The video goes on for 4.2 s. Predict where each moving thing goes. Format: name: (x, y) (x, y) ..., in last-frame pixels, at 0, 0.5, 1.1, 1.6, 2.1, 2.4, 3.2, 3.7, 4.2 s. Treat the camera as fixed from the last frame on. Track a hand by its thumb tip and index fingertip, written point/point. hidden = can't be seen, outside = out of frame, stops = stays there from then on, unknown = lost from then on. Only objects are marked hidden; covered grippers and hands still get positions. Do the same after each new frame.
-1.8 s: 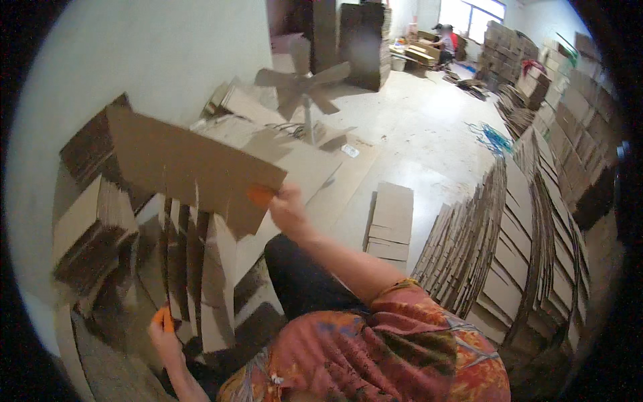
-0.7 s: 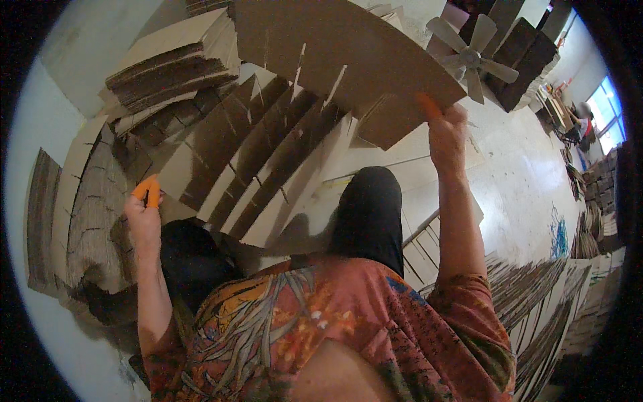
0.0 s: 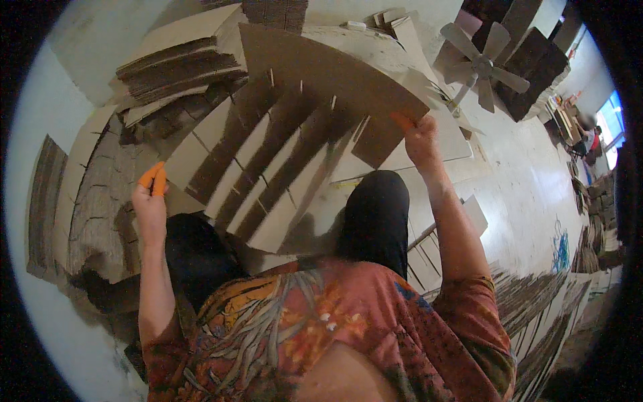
cardboard divider grid: (263, 166) (273, 161) (284, 163) (276, 169) (278, 174) (282, 169) (273, 153) (278, 128) (260, 130)
short slotted cardboard sheet: (332, 88) (327, 90) (352, 100) (344, 94) (345, 99) (348, 102) (322, 103) (315, 85) (301, 84)
left hand: (161, 174)/(161, 166) (248, 154)/(245, 136) (291, 139)/(280, 140) (284, 118)/(272, 113) (282, 117)/(277, 116) (276, 91)/(262, 82) (246, 94)/(245, 92) (201, 39)/(203, 32) (179, 27)/(184, 21)
right hand: (395, 116)/(392, 110) (389, 124)/(383, 122) (387, 128)/(385, 120) (405, 131)/(413, 95) (413, 143)/(406, 109) (416, 149)/(413, 116) (395, 139)/(380, 110) (381, 126)/(369, 103) (360, 99)/(357, 77)

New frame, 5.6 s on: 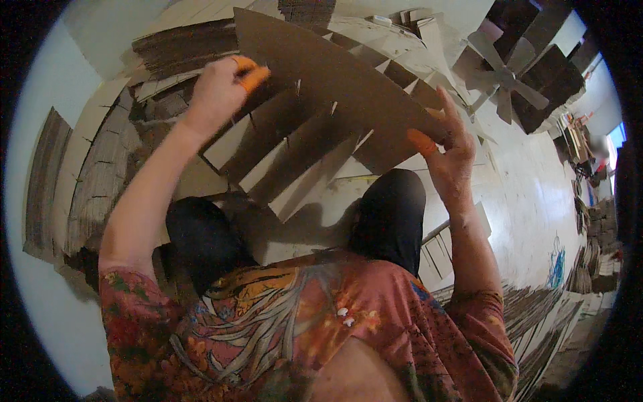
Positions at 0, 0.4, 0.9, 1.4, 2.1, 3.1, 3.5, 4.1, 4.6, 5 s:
cardboard divider grid: (296, 151) (308, 159) (309, 160) (335, 117) (250, 139) (250, 139) (250, 139) (250, 139) (299, 90) (331, 95)
short slotted cardboard sheet: hidden hidden hidden (360, 71) (349, 54) hidden hidden hidden hidden hidden
short slotted cardboard sheet: (337, 85) (337, 94) (345, 91) (340, 102) (331, 79) hidden hidden hidden hidden hidden
short slotted cardboard sheet: hidden hidden hidden (207, 5) (241, 16) (346, 63) (315, 78) (309, 100) (289, 96) (309, 116)
left hand: (266, 78)/(260, 72) (298, 136)/(294, 134) (302, 136)/(300, 131) (271, 73)/(267, 63) (269, 53)/(275, 38) (296, 215)/(295, 208) (296, 212)/(295, 209) (294, 210)/(292, 210) (298, 213)/(293, 213) (292, 208)/(290, 205)
right hand: (413, 131)/(422, 99) (416, 144)/(407, 107) (423, 137)/(415, 99) (404, 146)/(389, 117) (398, 89)/(387, 77) (429, 125)/(433, 111) (409, 121)/(408, 107) (379, 150)/(388, 125) (394, 149)/(388, 121) (381, 153)/(368, 128)

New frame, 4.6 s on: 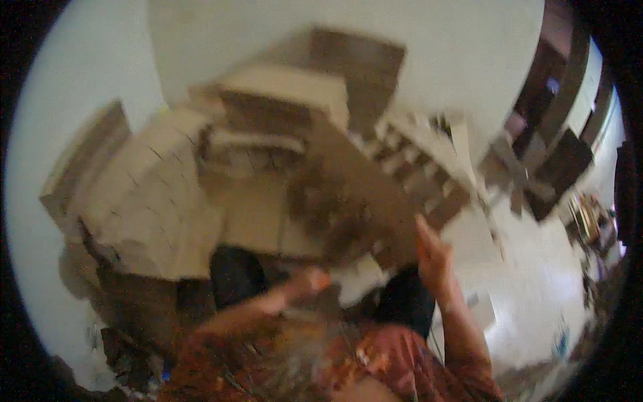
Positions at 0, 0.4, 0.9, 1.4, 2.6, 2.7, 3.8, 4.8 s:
cardboard divider grid: (377, 191) (389, 196) (405, 206) (424, 232) (495, 267) (496, 275) (459, 339) (468, 313)
short slotted cardboard sheet: (362, 191) (367, 207) hidden hidden hidden hidden hidden hidden
left hand: (325, 284)/(319, 284) (322, 278)/(319, 276) (291, 225)/(291, 213) (390, 278)/(398, 253) (320, 299)/(320, 293) (319, 299)/(319, 293) (279, 297)/(279, 292) (311, 103)/(310, 92)
right hand: (422, 239)/(422, 218) (410, 242)/(404, 221) (457, 209)/(474, 201) (399, 244)/(401, 222) (488, 291)/(494, 276) (494, 296)/(501, 280) (451, 327)/(454, 330) (425, 272)/(424, 265)

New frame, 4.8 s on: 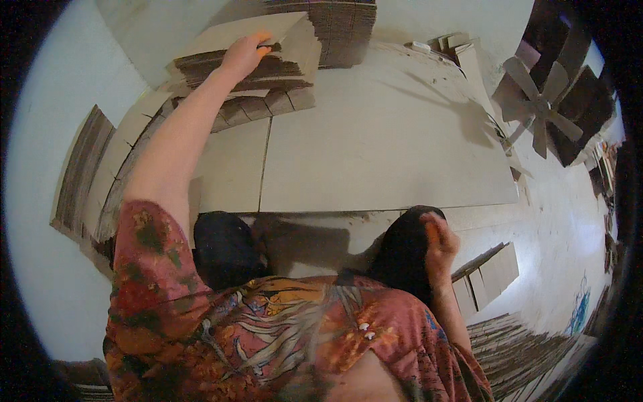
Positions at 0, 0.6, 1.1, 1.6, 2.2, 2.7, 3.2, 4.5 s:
short slotted cardboard sheet: (246, 35) (313, 130) (332, 155) (314, 121) (374, 110) (330, 155) (345, 159) (324, 138)
long slotted cardboard strip: (126, 146) (126, 146) (118, 160) (226, 230) (242, 230) (287, 247) (286, 262) (284, 265)
long slotted cardboard strip: hidden hidden hidden hidden hidden (228, 229) (219, 211) (245, 254)
left hand: (265, 45)/(264, 34) (293, 208)/(308, 197) (142, 137)/(139, 137) (242, 166)/(237, 172) (287, 150)/(287, 151) (299, 167)/(291, 160) (260, 208)/(253, 196) (256, 120)/(254, 123)
right hand: (430, 225)/(429, 216) (380, 180)/(371, 175) (380, 204)/(381, 194) (369, 191)/(373, 175) (400, 151)/(406, 132) (384, 198)/(390, 194) (394, 186)/(383, 153) (396, 177)/(378, 147)

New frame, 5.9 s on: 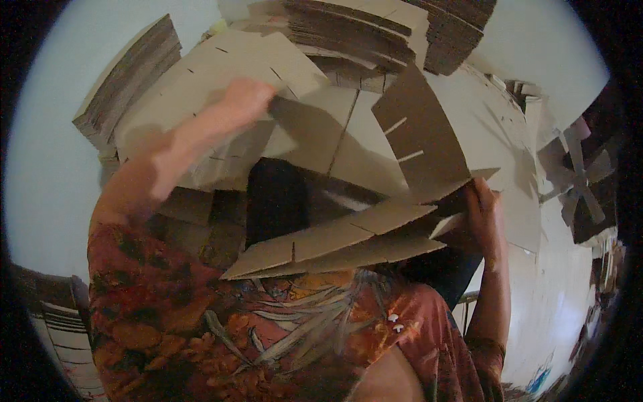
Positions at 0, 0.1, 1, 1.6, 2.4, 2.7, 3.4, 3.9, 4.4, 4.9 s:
short slotted cardboard sheet: (427, 146) (423, 139) (438, 128) (433, 151) (429, 127) (434, 135) (472, 137) (485, 142) (488, 189) (496, 203)
long slotted cardboard strip: (367, 253) (367, 254) (371, 259) (358, 250) (362, 255) (366, 255) (407, 206) (420, 203) (415, 205) (411, 200)
long slotted cardboard strip: (347, 229) (337, 234) (353, 235) (357, 222) (351, 231) (355, 231) (409, 181) (432, 177) (425, 179) (420, 176)
long slotted cardboard strip: (216, 85) (224, 117) (297, 173) (352, 192) (338, 205) (349, 203) (409, 161) (432, 153) (426, 160) (415, 158)
long slotted cardboard strip: hidden (176, 85) (176, 85) (278, 144) (265, 168) (282, 176) (401, 143) (429, 136) (415, 155) (401, 136)
short slotted cardboard sheet: hidden hidden hidden hidden hidden hidden (349, 2) (372, 8) (509, 119) (526, 155)
left hand: (256, 103)/(255, 102) (274, 131)/(272, 128) (385, 124)/(370, 127) (316, 143)/(309, 138) (344, 103)/(341, 88) (372, 114)/(376, 102) (371, 25)/(374, 5) (370, 3)/(370, 2) (433, 145)/(438, 121) (356, 129)/(361, 120)
right hand: (468, 190)/(467, 186) (467, 191)/(467, 187) (473, 190)/(475, 185) (464, 186)/(464, 182) (471, 190)/(472, 188) (474, 194)/(475, 194) (491, 135)/(489, 131) (495, 124)/(503, 111) (538, 160)/(537, 148) (550, 200)/(553, 189)

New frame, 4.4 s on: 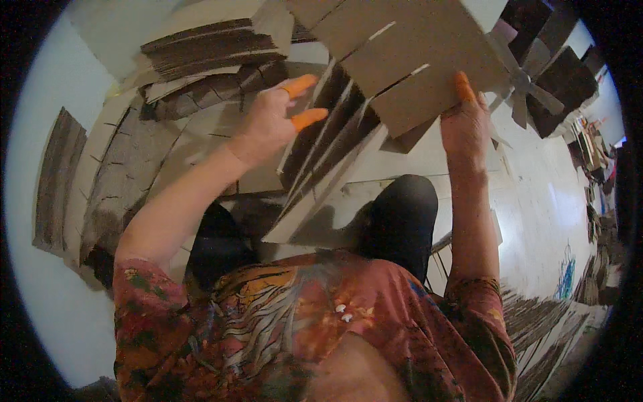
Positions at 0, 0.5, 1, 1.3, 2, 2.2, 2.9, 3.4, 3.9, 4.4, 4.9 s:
short slotted cardboard sheet: (404, 136) (418, 148) (420, 154) hidden hidden hidden (454, 120) (467, 132) hidden hidden hidden
long slotted cardboard strip: (327, 186) (322, 183) (326, 187) (323, 185) (330, 192) (340, 193) (342, 200) (348, 207) (346, 211) (352, 212) (346, 214)
long slotted cardboard strip: (327, 156) (324, 154) (329, 159) (320, 157) (320, 168) (330, 168) (333, 173) (336, 181) (328, 184) (333, 181) (331, 179)
long slotted cardboard strip: (320, 136) (311, 137) (316, 140) (304, 139) (301, 151) (312, 151) (310, 154) (303, 170) (295, 165) (299, 164) (297, 149)
long slotted cardboard strip: (304, 136) (284, 124) (283, 124) (273, 125) (266, 126) (280, 130) (258, 150) (263, 121) (260, 151) (264, 156) (265, 123)
short slotted cardboard sheet: (402, 50) (440, 80) (414, 76) (414, 81) (388, 91) (392, 93) (391, 102) (400, 108) (410, 114) (408, 116) (401, 104)
left hand: (319, 117)/(317, 90) (233, 139)/(238, 127) (236, 135)/(241, 124) (229, 127)/(233, 115) (226, 119)/(228, 108) (268, 110)/(268, 90) (326, 103)/(316, 90) (354, 131)/(346, 126) (347, 110)/(336, 97) (334, 104)/(331, 99) (326, 69)/(310, 58)
right hand: (455, 79)/(450, 68) (490, 117)/(489, 104) (481, 115)/(477, 106) (481, 127)/(477, 116) (450, 144)/(446, 135) (448, 140)/(444, 134) (437, 150)/(441, 158) (442, 161)/(444, 149) (461, 157)/(472, 121) (463, 155)/(457, 123) (459, 150)/(455, 120)

